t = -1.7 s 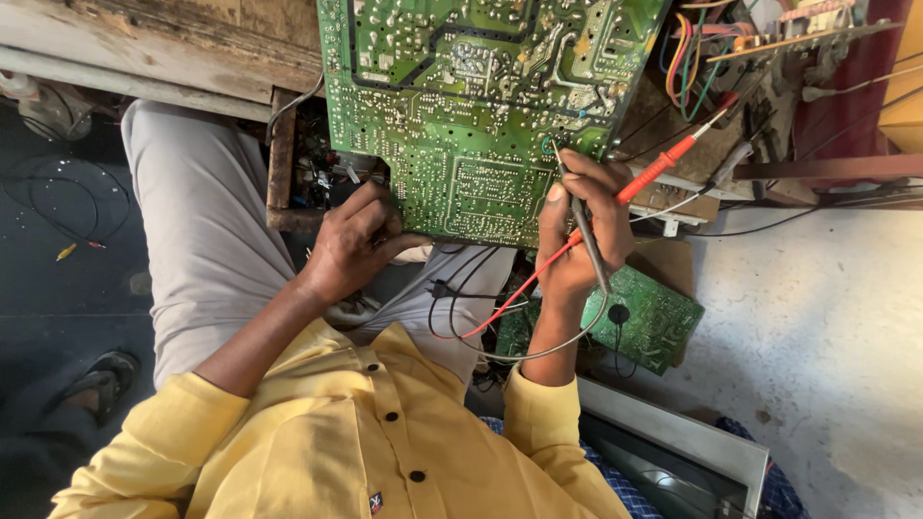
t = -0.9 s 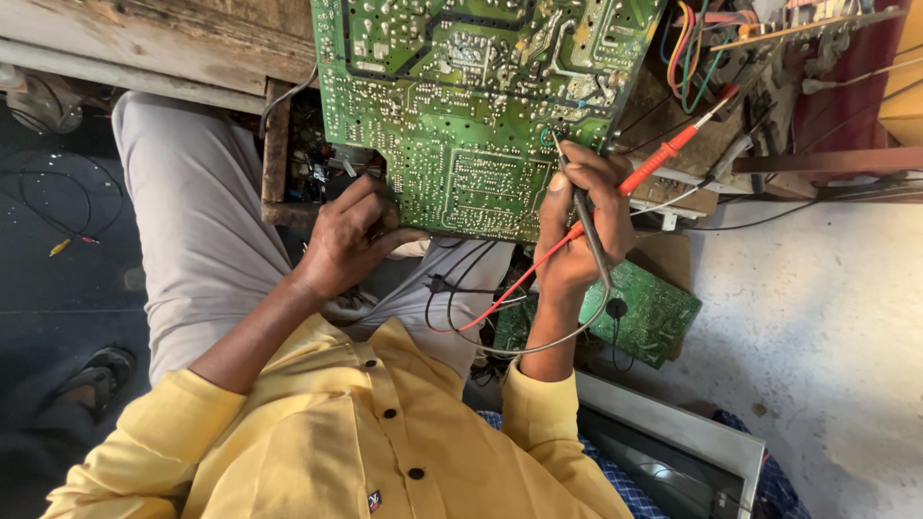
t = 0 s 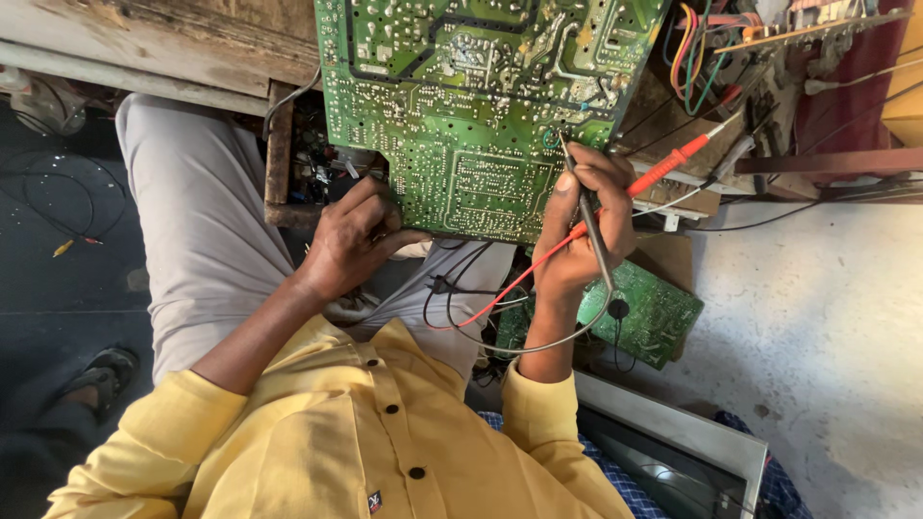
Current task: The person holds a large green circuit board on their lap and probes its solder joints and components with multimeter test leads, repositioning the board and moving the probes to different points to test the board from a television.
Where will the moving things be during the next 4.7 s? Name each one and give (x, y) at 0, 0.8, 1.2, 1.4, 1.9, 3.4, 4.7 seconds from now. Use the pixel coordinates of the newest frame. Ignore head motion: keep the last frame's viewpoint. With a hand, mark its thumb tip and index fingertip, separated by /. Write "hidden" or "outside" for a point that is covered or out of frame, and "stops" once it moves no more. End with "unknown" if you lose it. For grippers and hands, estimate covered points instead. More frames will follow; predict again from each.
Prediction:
black multimeter probe: (588, 215) (551, 217) (657, 189) (650, 179) (648, 177) (645, 174) (572, 212)
red multimeter probe: (666, 164) (641, 176) (689, 158) (682, 147) (682, 142) (677, 140) (663, 165)
right hand: (567, 173)/(583, 171) (543, 175)/(553, 173) (623, 164)/(645, 154) (611, 158)/(632, 150) (615, 154)/(632, 148) (609, 151)/(626, 145) (553, 166)/(568, 165)

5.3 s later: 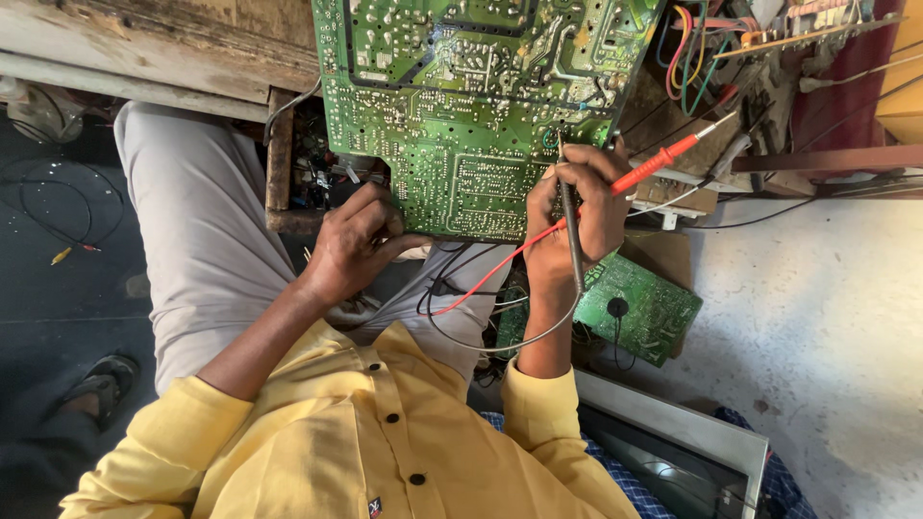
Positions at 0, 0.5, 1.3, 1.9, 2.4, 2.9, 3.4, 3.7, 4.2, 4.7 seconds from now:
black multimeter probe: (570, 216) (569, 215) (572, 211) (604, 214) (598, 210) (598, 216) (602, 201) (605, 203) (587, 208) (586, 208)
right hand: (550, 169)/(562, 166) (548, 168)/(561, 165) (548, 167)/(562, 165) (576, 165)/(597, 171) (569, 167)/(590, 169) (563, 169)/(585, 172) (572, 159)/(594, 162) (573, 159)/(595, 162) (559, 161)/(575, 169) (556, 161)/(575, 168)

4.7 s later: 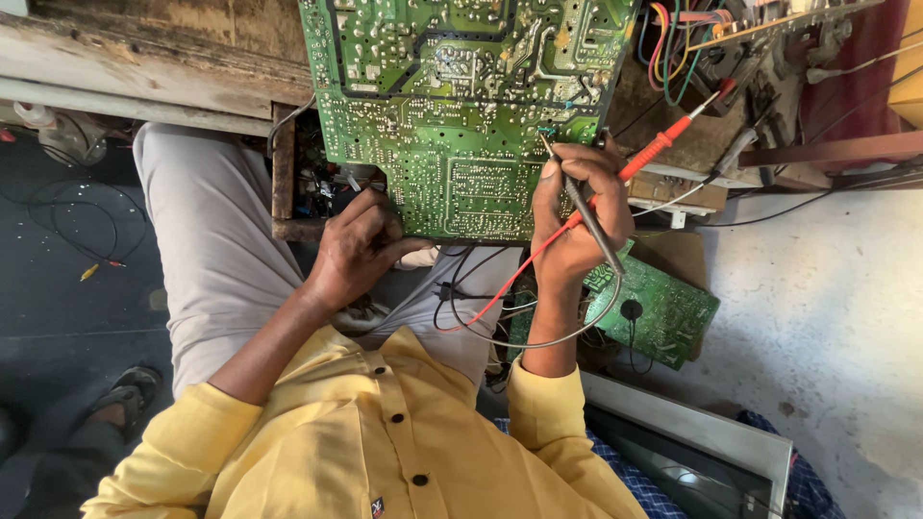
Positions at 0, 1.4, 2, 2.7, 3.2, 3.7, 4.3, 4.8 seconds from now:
black multimeter probe: (584, 208) (589, 207) (590, 204) (591, 206) (567, 219) (588, 218) (591, 208) (602, 209)
right hand: (552, 163)/(571, 168) (551, 164)/(570, 168) (552, 162)/(568, 166) (554, 168)/(572, 169) (536, 172)/(556, 176) (557, 175)/(578, 178) (561, 166)/(581, 168) (570, 164)/(591, 166)

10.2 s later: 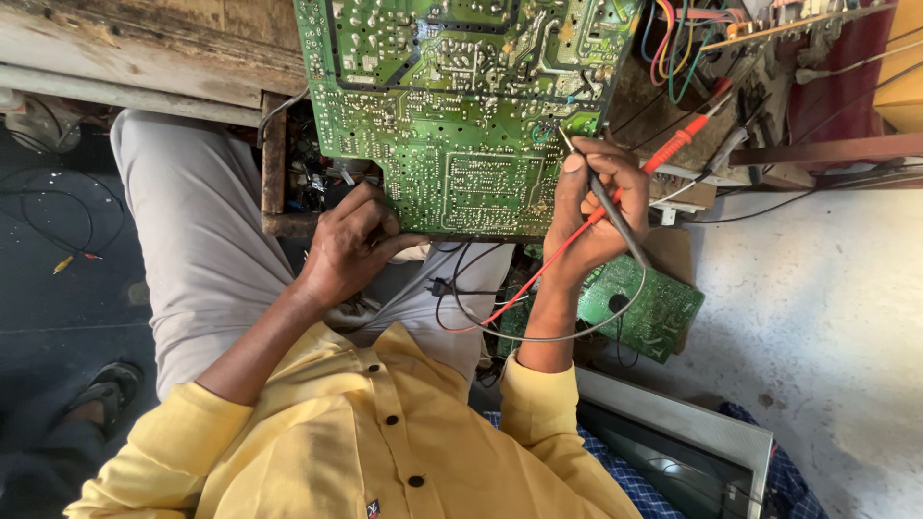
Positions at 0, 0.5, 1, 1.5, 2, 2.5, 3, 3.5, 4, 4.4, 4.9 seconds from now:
large green circuit board: (461, 99) (460, 100) (458, 99) (460, 98) (450, 104) (414, 112) (388, 112) (389, 108) (422, 106) (432, 111) (441, 97)
black multimeter probe: (606, 200) (611, 203) (601, 206) (603, 208) (595, 218) (708, 217) (698, 98) (688, 101) (692, 147) (532, 279) (500, 282)
red multimeter probe: (665, 153) (667, 156) (660, 160) (660, 161) (649, 169) (745, 176) (753, 42) (760, 68) (767, 97) (548, 217) (514, 237)
left hand: (418, 242)/(385, 230) (418, 244)/(385, 230) (416, 241)/(383, 231) (417, 241)/(384, 231) (408, 240)/(380, 228) (368, 234)/(339, 221) (351, 234)/(329, 224) (344, 237)/(328, 227) (353, 232)/(338, 222) (352, 243)/(337, 232) (320, 211)/(314, 186)
right hand: (574, 156)/(593, 158) (581, 164)/(600, 166) (572, 166)/(592, 168) (571, 167)/(592, 168) (565, 179)/(584, 178) (717, 164)/(727, 141) (700, 60)/(709, 45) (736, 33)/(707, 54) (695, 95)/(702, 87) (523, 248)/(519, 230) (484, 250)/(483, 241)

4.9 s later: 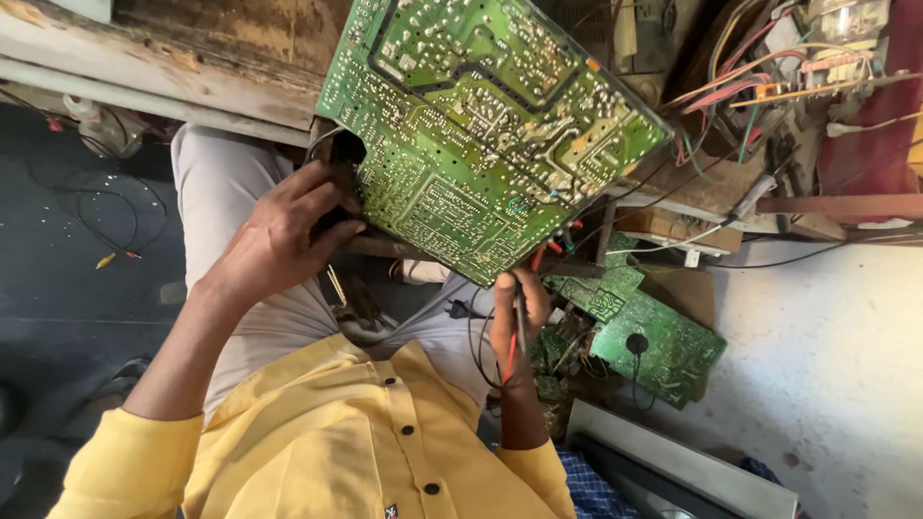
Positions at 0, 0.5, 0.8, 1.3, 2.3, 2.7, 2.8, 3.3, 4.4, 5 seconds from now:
large green circuit board: (476, 130) (493, 111) (494, 122) (471, 137) (474, 123) stops
black multimeter probe: (519, 310) (561, 290) (552, 294) (518, 298) (426, 256) (427, 250) (433, 249) (446, 247) (457, 240) (460, 238)
red multimeter probe: (535, 267) (577, 232) (567, 239) (547, 252) (583, 258) (557, 270) (560, 272) (549, 276) (579, 261) (575, 262)
left hand: (352, 229)/(350, 205) (379, 230)/(371, 200) (381, 231)/(372, 194) (374, 233)/(351, 195) (453, 261)/(470, 223) (465, 236)/(463, 218) (469, 235)/(468, 220) (480, 238)/(484, 220) (495, 228)/(498, 208) (495, 225)/(501, 206)
right hand: (505, 277)/(505, 269) (551, 252)/(543, 244) (538, 252)/(534, 243) (508, 268)/(522, 248) (582, 285)/(590, 243) (537, 253)/(554, 230) (540, 248)/(553, 227) (530, 249)/(545, 228) (556, 236)/(575, 217) (549, 232)/(568, 216)

